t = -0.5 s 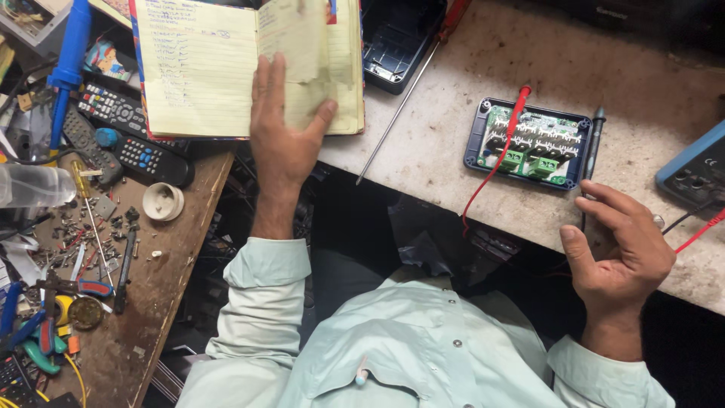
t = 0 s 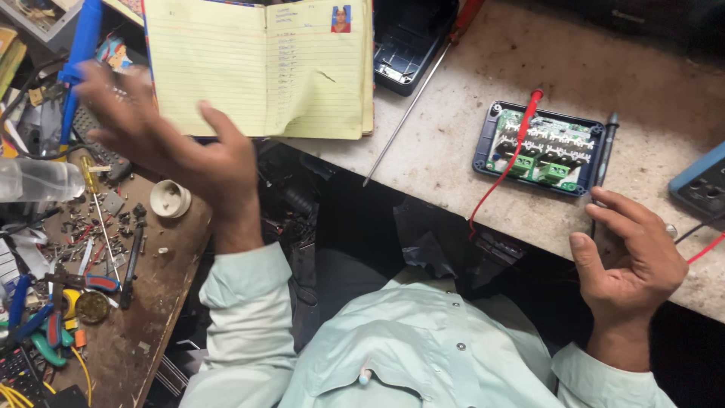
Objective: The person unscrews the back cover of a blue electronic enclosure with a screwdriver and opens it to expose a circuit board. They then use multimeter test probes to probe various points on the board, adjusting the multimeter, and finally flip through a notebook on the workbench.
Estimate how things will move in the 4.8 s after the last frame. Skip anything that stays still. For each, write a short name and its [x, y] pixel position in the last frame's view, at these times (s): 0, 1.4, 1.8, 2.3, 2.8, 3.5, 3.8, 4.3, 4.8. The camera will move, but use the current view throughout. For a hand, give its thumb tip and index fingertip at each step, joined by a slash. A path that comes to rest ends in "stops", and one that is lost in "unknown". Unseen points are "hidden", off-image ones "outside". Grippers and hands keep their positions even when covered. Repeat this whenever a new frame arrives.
left hand: [212, 105]/[134, 74] [325, 120]/[311, 125] [217, 110]/[186, 94] [284, 104]/[254, 85] [308, 114]/[299, 90] [311, 116]/[303, 97] [211, 98]/[180, 83] [305, 115]/[278, 98] [333, 129]/[306, 92]

